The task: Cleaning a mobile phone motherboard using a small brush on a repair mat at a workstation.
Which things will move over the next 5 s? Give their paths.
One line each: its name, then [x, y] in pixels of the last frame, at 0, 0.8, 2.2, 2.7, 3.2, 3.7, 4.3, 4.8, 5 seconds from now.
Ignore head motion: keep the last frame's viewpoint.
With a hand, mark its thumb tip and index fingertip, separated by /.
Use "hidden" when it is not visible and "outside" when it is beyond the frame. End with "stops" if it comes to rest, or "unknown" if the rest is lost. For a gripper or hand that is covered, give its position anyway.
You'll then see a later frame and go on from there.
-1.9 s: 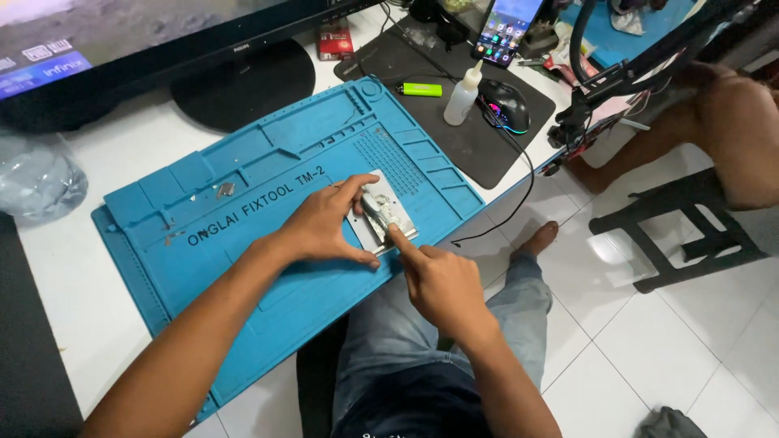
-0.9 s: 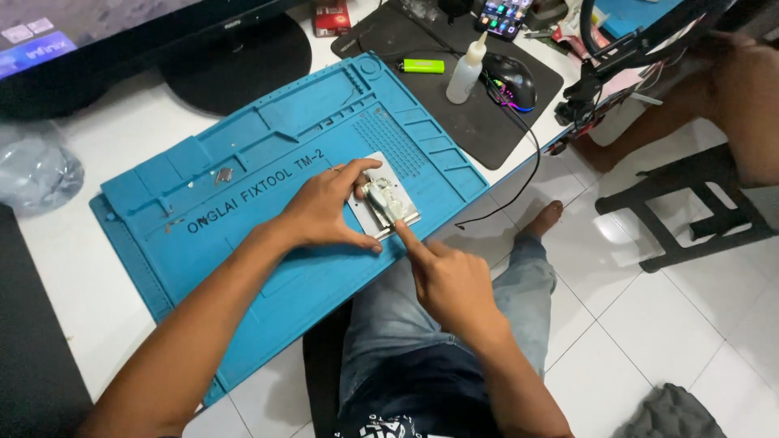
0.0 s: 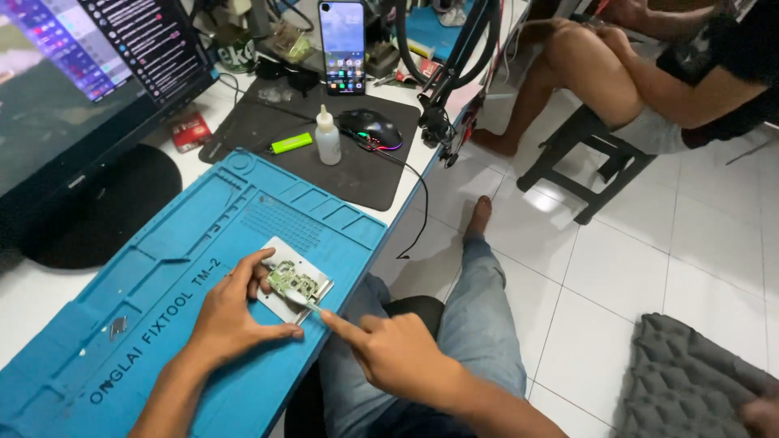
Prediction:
light blue toothbrush: [323, 314] [306, 295] [330, 308] [338, 317] [324, 312] [321, 300] [309, 289] [306, 297] [331, 320]
right hand: [353, 343]/[322, 312] [337, 327]/[304, 294] [365, 335]/[329, 307] [369, 345]/[332, 321] [359, 337]/[323, 316] [355, 326]/[320, 302] [337, 317]/[309, 287] [334, 319]/[301, 297] [364, 346]/[329, 322]

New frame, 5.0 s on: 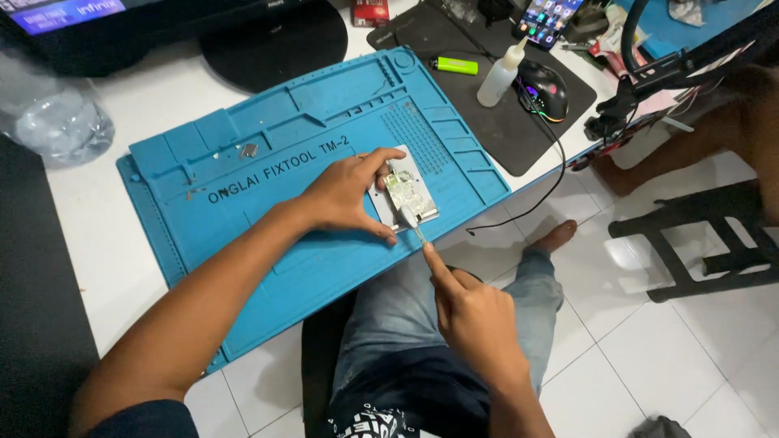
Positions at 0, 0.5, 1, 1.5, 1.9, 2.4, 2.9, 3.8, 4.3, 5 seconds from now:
light blue toothbrush: [425, 243] [422, 231] [413, 219] [413, 206] [420, 214] [412, 204] [413, 204] [474, 237] [408, 248] [423, 234]
metal holder with phone motherboard: [402, 190] [401, 189] [403, 189] [403, 188] [402, 189] [401, 189] [403, 190] [391, 205] [388, 211] [386, 214]
left hand: [396, 242]/[402, 155] [395, 242]/[402, 151] [393, 245]/[406, 154] [394, 245]/[405, 153] [397, 242]/[403, 154] [396, 243]/[403, 153] [398, 243]/[405, 154] [374, 236]/[405, 180] [374, 260]/[401, 199] [366, 258]/[410, 177]
right hand: [441, 283]/[423, 244] [438, 269]/[418, 231] [427, 255]/[412, 218] [425, 239]/[411, 204] [435, 247]/[415, 213] [429, 238]/[411, 205] [429, 236]/[411, 203] [482, 261]/[470, 244] [423, 266]/[408, 240] [433, 250]/[422, 227]

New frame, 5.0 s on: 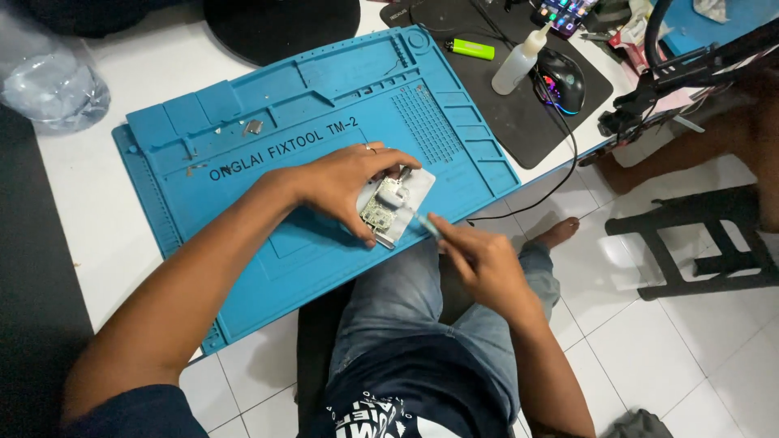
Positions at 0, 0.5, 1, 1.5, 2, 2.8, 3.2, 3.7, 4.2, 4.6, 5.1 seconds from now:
light blue toothbrush: [428, 225] [416, 235] [422, 225] [436, 213] [428, 223] [417, 236] [435, 217] [434, 217] [432, 221] [408, 241] [408, 240]
left hand: [369, 247]/[419, 166] [370, 249]/[416, 168] [371, 249]/[418, 164] [380, 245]/[416, 174] [396, 158]/[417, 163] [392, 152]/[414, 157] [395, 155]/[414, 149] [394, 153]/[416, 163] [393, 149]/[415, 166] [393, 149]/[414, 157] [391, 147]/[414, 151]
right hand: [438, 242]/[428, 218] [433, 256]/[417, 230] [440, 250]/[425, 219] [447, 233]/[435, 206] [443, 245]/[429, 215] [434, 257]/[420, 229] [448, 239]/[436, 209] [446, 240]/[436, 210] [449, 242]/[436, 214] [426, 265]/[412, 240] [424, 263]/[409, 237]

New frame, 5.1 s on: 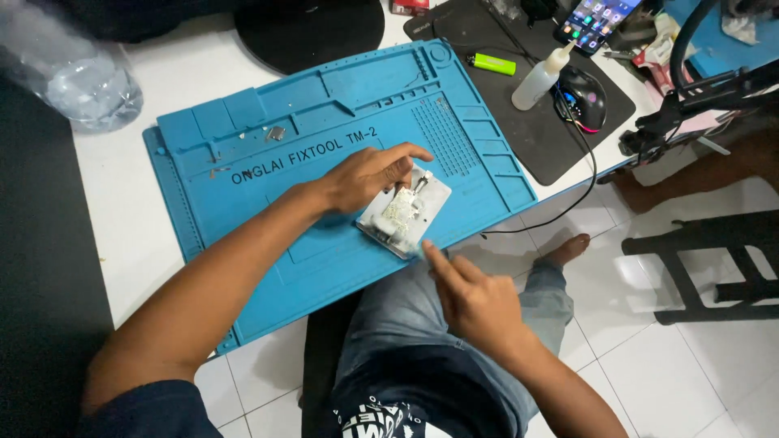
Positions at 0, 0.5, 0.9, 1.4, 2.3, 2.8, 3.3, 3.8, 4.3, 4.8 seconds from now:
light blue toothbrush: [421, 251] [421, 257] [452, 230] [448, 233] [431, 252] [437, 250] [444, 241] [443, 233] [440, 224] [443, 219]
right hand: [436, 274]/[422, 247] [437, 279]/[428, 248] [464, 251]/[453, 224] [458, 256]/[451, 228] [445, 279]/[431, 246] [452, 277]/[438, 244] [456, 266]/[443, 237] [458, 257]/[447, 226] [455, 250]/[444, 219] [457, 242]/[447, 213]

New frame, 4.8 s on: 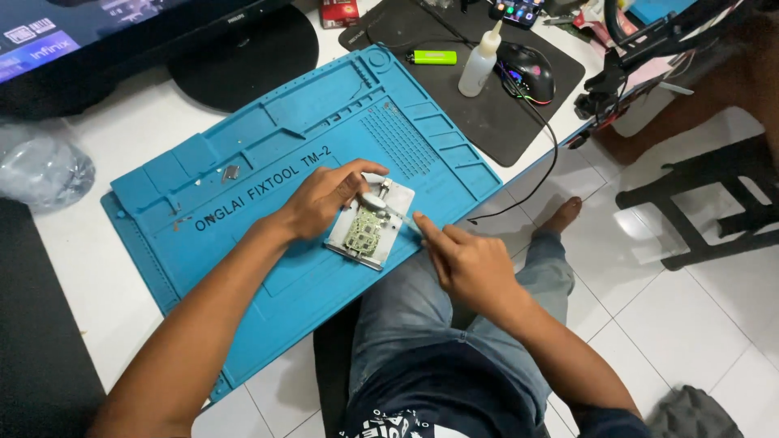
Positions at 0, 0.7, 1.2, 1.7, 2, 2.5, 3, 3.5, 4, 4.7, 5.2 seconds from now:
light blue toothbrush: [411, 224] [414, 224] [414, 221] [411, 216] [402, 246] [398, 259] [399, 262] [399, 266] [397, 274] [410, 252] [411, 249]
right hand: [429, 243]/[414, 217] [437, 244]/[418, 218] [433, 240]/[418, 215] [433, 235]/[416, 211] [424, 266]/[398, 237] [420, 280]/[397, 253] [421, 280]/[403, 254] [420, 286]/[404, 256] [421, 294]/[403, 265] [427, 274]/[413, 241] [435, 273]/[414, 241]

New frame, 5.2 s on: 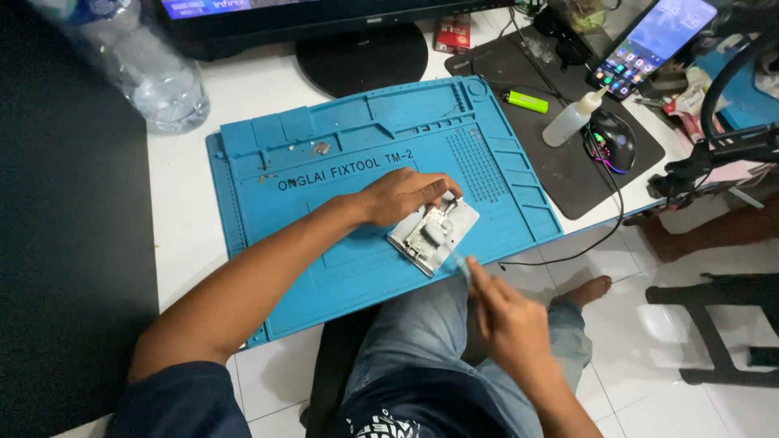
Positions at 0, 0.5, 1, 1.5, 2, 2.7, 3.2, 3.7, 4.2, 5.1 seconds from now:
light blue toothbrush: [464, 266] [462, 265] [469, 260] [470, 254] [474, 252] [451, 272] [449, 272] [464, 258] [469, 251] [445, 272]
right hand: [479, 297]/[470, 259] [476, 294]/[470, 257] [478, 288]/[475, 252] [480, 279]/[477, 247] [486, 276]/[481, 243] [463, 294]/[458, 263] [463, 295]/[456, 262] [476, 284]/[472, 250] [479, 275]/[476, 241] [458, 295]/[452, 262]

